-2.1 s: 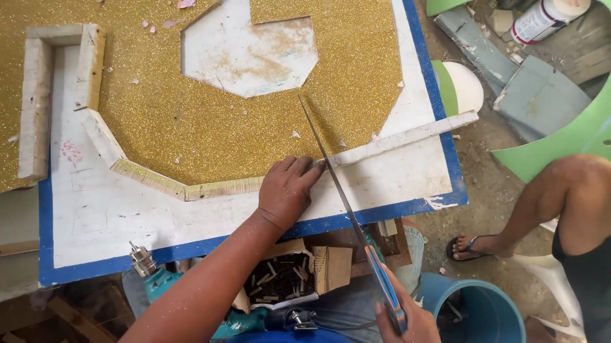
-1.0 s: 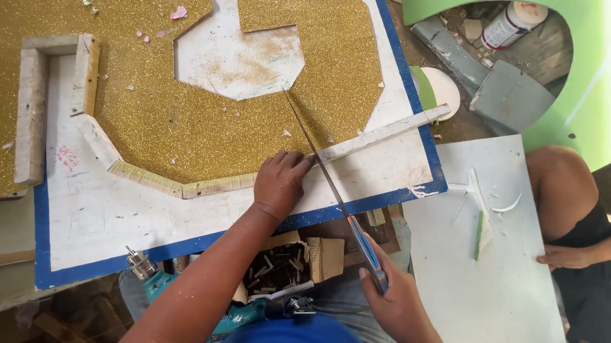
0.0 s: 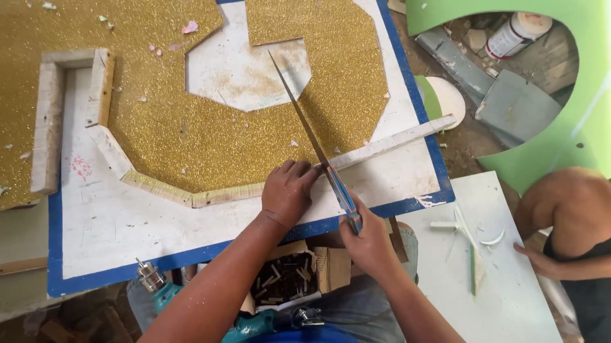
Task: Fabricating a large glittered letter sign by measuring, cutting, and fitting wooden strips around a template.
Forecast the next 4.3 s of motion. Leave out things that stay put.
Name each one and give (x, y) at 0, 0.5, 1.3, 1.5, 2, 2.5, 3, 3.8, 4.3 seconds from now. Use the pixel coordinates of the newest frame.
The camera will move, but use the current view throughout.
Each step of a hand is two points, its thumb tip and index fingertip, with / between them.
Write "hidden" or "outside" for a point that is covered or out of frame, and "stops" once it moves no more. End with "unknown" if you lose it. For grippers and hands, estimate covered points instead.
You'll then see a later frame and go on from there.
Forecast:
hand saw with blue and orange handle: (323, 160) (342, 203) (421, 148) (422, 153) (366, 182) (369, 189) (365, 181) (328, 147) (328, 147)
long white wooden strip: (355, 156) (354, 156) (375, 115) (295, 87) (229, 148) (204, 167) (188, 184) (167, 184) (167, 184)
teal electric drill: (172, 300) (172, 300) (172, 300) (172, 300) (172, 300) (172, 300) (172, 300) (172, 300) (192, 329)
left hand: (308, 178)/(321, 171) (308, 178)/(320, 172) (301, 168)/(311, 167) (274, 161)/(266, 165) (230, 195)/(245, 154) (245, 160)/(234, 154) (238, 170)/(229, 165) (147, 234)/(82, 231) (170, 308)/(126, 306)
right hand: (342, 220)/(344, 191) (364, 272)/(364, 239) (398, 242)/(403, 233) (398, 247)/(403, 237) (367, 257)/(371, 248) (376, 266)/(380, 255) (374, 252)/(377, 233) (265, 263)/(255, 246) (232, 294)/(207, 280)

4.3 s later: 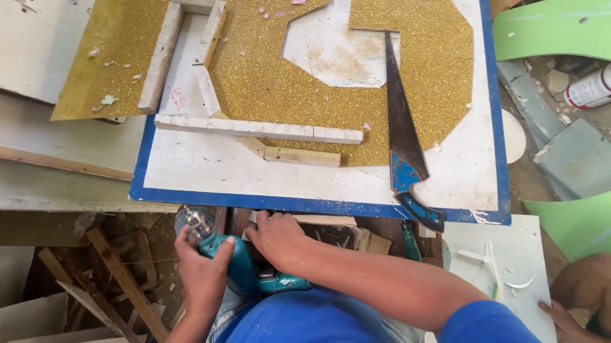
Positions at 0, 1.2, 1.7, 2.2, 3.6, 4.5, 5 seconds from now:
long white wooden strip: (259, 129) (259, 129) (258, 129) (272, 140) (272, 132) (271, 129) (275, 127)
small white wooden block: (256, 217) (360, 108) (361, 107) (356, 101) (346, 119) (353, 132) (352, 129)
small white wooden block: hidden (361, 119) (362, 121) (359, 130) (351, 108) stops
teal electric drill: (239, 264) (261, 261) stops
left hand: (229, 238)/(191, 227) (275, 214)/(251, 189) (305, 141)/(318, 133) (321, 125)/(328, 111) (329, 106)/(325, 100) (330, 130)/(331, 112) (303, 129)/(301, 118)
right hand: (273, 249)/(254, 230) (373, 117)/(369, 99) (375, 139)/(371, 123) (352, 146)/(382, 103) (351, 144)/(346, 131) (351, 149)/(360, 126) (395, 199)/(410, 175)

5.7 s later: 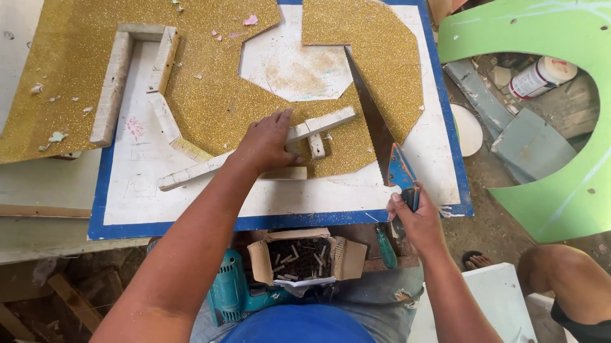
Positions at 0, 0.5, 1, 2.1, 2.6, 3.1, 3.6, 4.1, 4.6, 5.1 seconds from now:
hand saw with blue and orange handle: (386, 143) (338, 161) (322, 156) (327, 161) (338, 203) (305, 147) (300, 136) (328, 197) (335, 204) (307, 146)
left hand: (299, 160)/(290, 110) (278, 156)/(266, 146) (302, 129)/(278, 153) (299, 126)/(277, 151) (300, 125)/(279, 150) (301, 124)/(280, 152) (299, 126)/(280, 146) (300, 125)/(279, 155) stops
right hand: (394, 193)/(399, 187) (364, 244)/(370, 211) (349, 240)/(348, 212) (350, 243)/(348, 218) (366, 284)/(373, 257) (336, 215)/(338, 191) (332, 206)/(336, 182) (361, 275)/(365, 247) (361, 284)/(368, 255) (334, 218)/(341, 194)

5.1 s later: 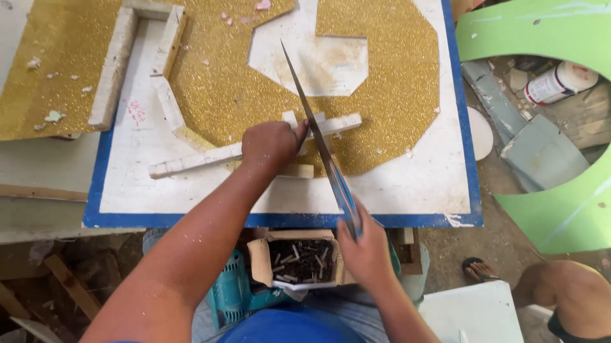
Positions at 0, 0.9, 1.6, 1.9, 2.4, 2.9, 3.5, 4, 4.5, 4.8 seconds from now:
hand saw with blue and orange handle: (325, 154) (350, 226) (349, 219) (323, 147) (350, 223) (341, 199) (324, 159) (322, 152) (341, 204) (323, 155)
right hand: (339, 221)/(348, 196) (366, 305)/(376, 269) (364, 289)/(372, 256) (338, 214)/(343, 186) (367, 295)/(378, 269) (359, 277)/(366, 244) (338, 228)/(346, 200) (335, 220)/(344, 189) (361, 279)/(365, 248) (336, 221)/(343, 191)

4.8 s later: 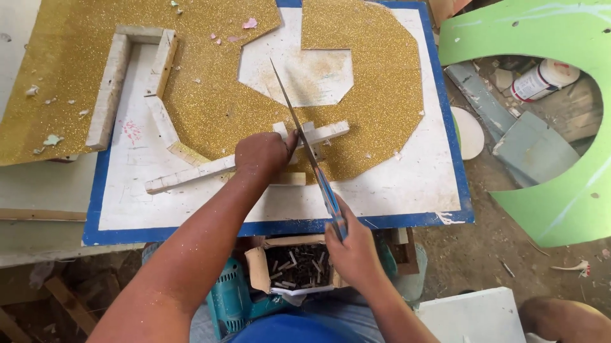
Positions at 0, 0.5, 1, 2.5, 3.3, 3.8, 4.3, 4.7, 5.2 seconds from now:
hand saw with blue and orange handle: (312, 162) (320, 177) (328, 204) (342, 231) (339, 223) (327, 199) (315, 161) (343, 225) (314, 160)
right hand: (329, 225)/(334, 196) (335, 239)/(341, 209) (342, 276)/(348, 239) (360, 304)/(367, 270) (357, 298)/(361, 263) (340, 267)/(341, 233) (331, 223)/(331, 193) (360, 297)/(367, 260) (329, 222)/(335, 196)

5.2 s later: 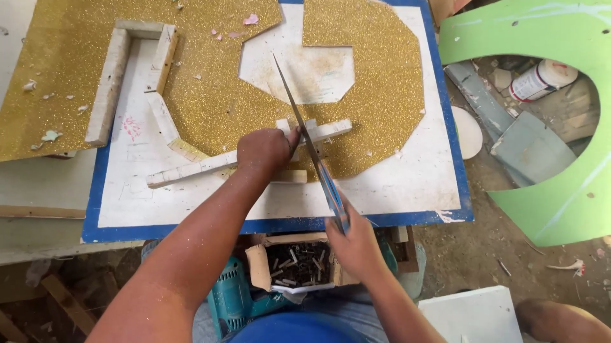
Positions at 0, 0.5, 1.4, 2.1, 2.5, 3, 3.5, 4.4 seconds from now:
hand saw with blue and orange handle: (315, 157) (321, 173) (309, 147) (318, 169) (340, 221) (324, 183) (309, 148) (313, 156)
right hand: (330, 220)/(335, 194) (335, 240)/(338, 212) (326, 209)/(331, 181) (333, 235)/(339, 202) (359, 291)/(361, 258) (338, 252)/(342, 219) (322, 205)/(324, 178) (328, 218)/(334, 190)

